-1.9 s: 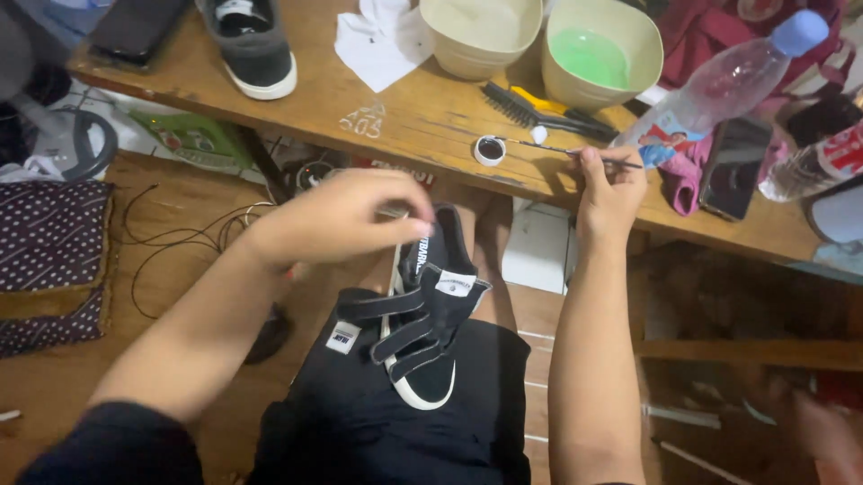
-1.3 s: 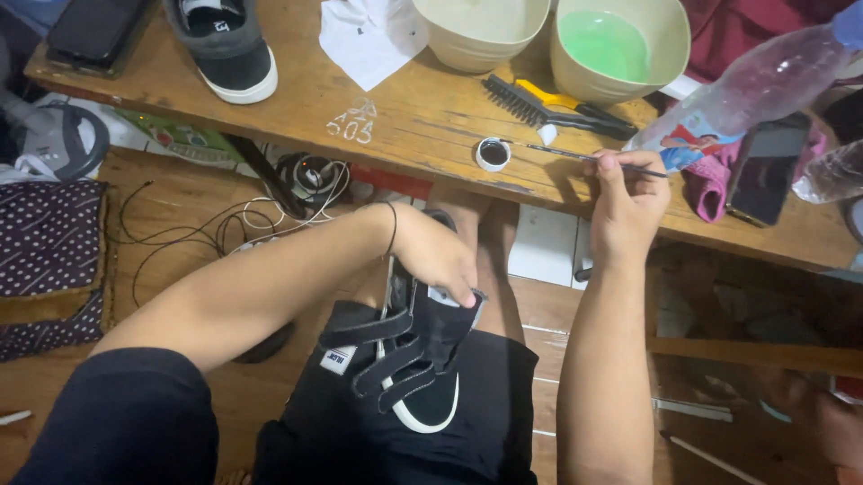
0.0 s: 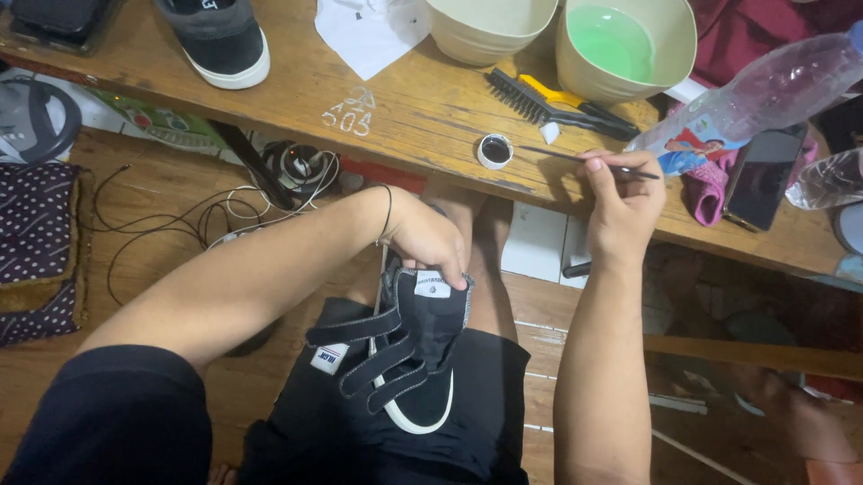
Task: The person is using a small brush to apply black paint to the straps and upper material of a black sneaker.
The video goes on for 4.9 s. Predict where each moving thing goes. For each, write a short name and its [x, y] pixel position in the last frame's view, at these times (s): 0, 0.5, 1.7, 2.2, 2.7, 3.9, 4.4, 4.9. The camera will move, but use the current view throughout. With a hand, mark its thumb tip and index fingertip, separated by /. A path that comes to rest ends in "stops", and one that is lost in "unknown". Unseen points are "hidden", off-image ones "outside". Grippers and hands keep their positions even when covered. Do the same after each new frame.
thin paintbrush: [583, 160] [617, 167] [517, 328] [519, 326] [514, 330] [522, 334] stops
right hand: [590, 158]/[604, 163] [636, 170]/[650, 184] [533, 327]/[547, 328] [531, 326]/[543, 330] [529, 326]/[541, 330] [534, 328]/[550, 334] stops

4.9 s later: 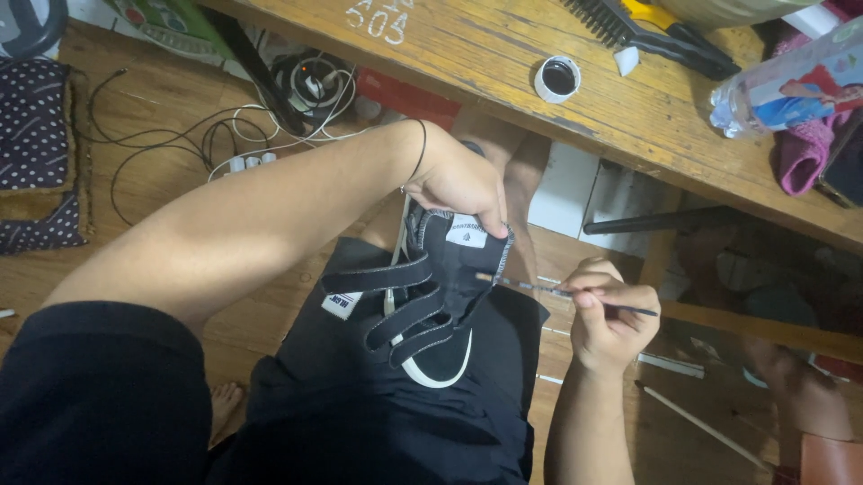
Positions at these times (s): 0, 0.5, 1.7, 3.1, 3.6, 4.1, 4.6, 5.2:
thin paintbrush: [564, 294] [563, 291] [568, 291] [563, 293] [537, 319] [574, 340] [605, 331] [641, 121]
left hand: [502, 231]/[499, 235] [497, 231]/[496, 234] [493, 231]/[490, 235] [497, 231]/[492, 237] [496, 232]/[490, 249] [499, 260]/[462, 278] [478, 232]/[468, 256] [481, 242]/[454, 251]
right hand: [573, 289]/[593, 299] [576, 290]/[593, 298] [580, 288]/[597, 298] [574, 299]/[590, 306] [555, 329]/[570, 347] [603, 355]/[597, 345] [617, 346]/[625, 344] [635, 121]/[644, 132]

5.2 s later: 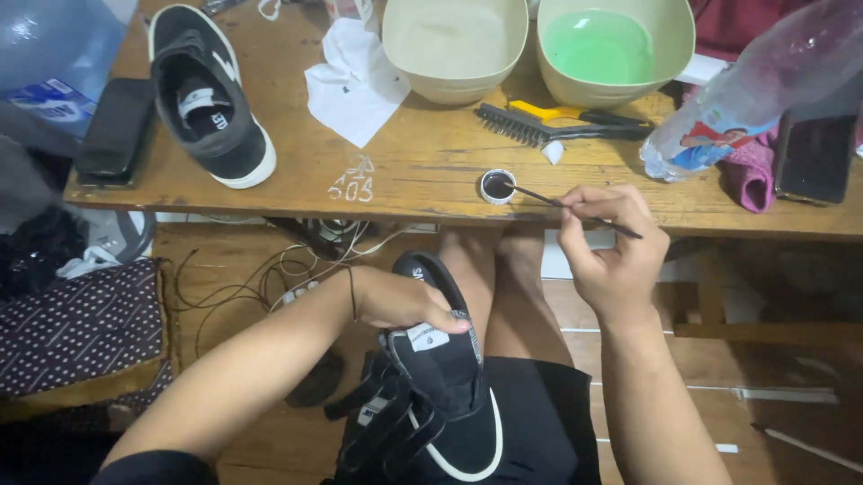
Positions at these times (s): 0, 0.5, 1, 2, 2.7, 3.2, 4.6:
thin paintbrush: [566, 207] [557, 206] [618, 216] [538, 358] [540, 366] stops
left hand: [473, 337]/[462, 346] [471, 339]/[461, 348] [468, 322]/[463, 352] [480, 326]/[476, 333] [476, 315]/[473, 321] stops
right hand: [562, 208]/[572, 215] [557, 203]/[566, 210] [634, 219]/[665, 232] [540, 358]/[558, 360] [538, 365]/[557, 369] stops

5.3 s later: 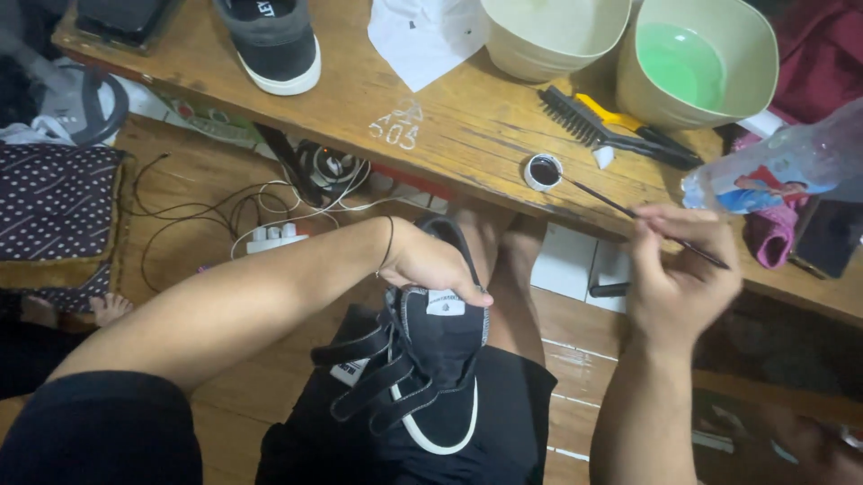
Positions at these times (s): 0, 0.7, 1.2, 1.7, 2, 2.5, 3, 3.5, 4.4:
thin paintbrush: [638, 218] [623, 203] [564, 363] [528, 354] [529, 358] [530, 363] [529, 369] stops
left hand: [489, 299]/[473, 329] [487, 299]/[472, 325] [485, 300]/[471, 314] [486, 298]/[471, 321] [488, 302]/[468, 289] [487, 302]/[469, 292] [487, 304]/[471, 291] [486, 303]/[468, 287] [488, 301]/[468, 297]
right hand: [646, 216]/[658, 233] [631, 199]/[645, 215] [576, 367]/[596, 365] [539, 360]/[554, 364] [539, 362]/[552, 365] [539, 365]/[554, 370] [535, 370]/[548, 375] [536, 373]/[548, 377] [535, 375]/[545, 383]

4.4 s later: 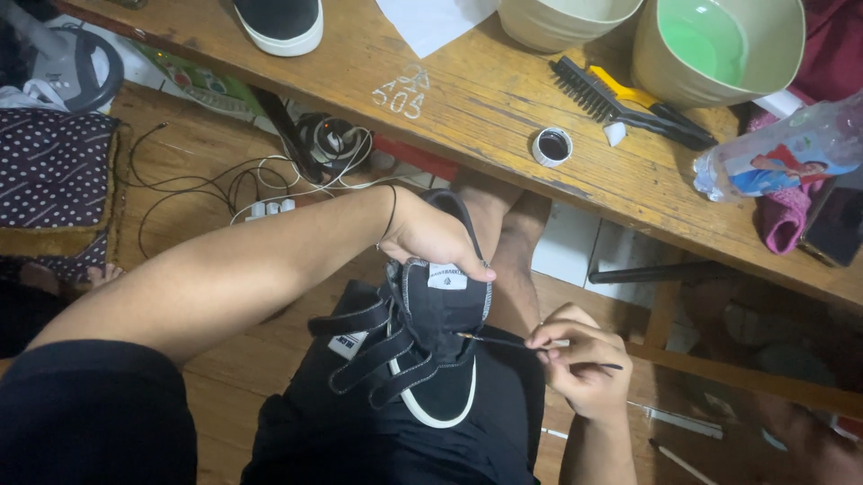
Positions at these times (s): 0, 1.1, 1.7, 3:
thin paintbrush: [535, 349] [648, 176] [561, 344] [534, 352]
left hand: [495, 277]/[473, 275] [497, 273]/[477, 301] [493, 275]/[473, 284] [494, 272]/[472, 283]
right hand: [540, 353]/[551, 361] [651, 171]/[664, 182] [568, 347]/[584, 347] [537, 358]/[549, 367]

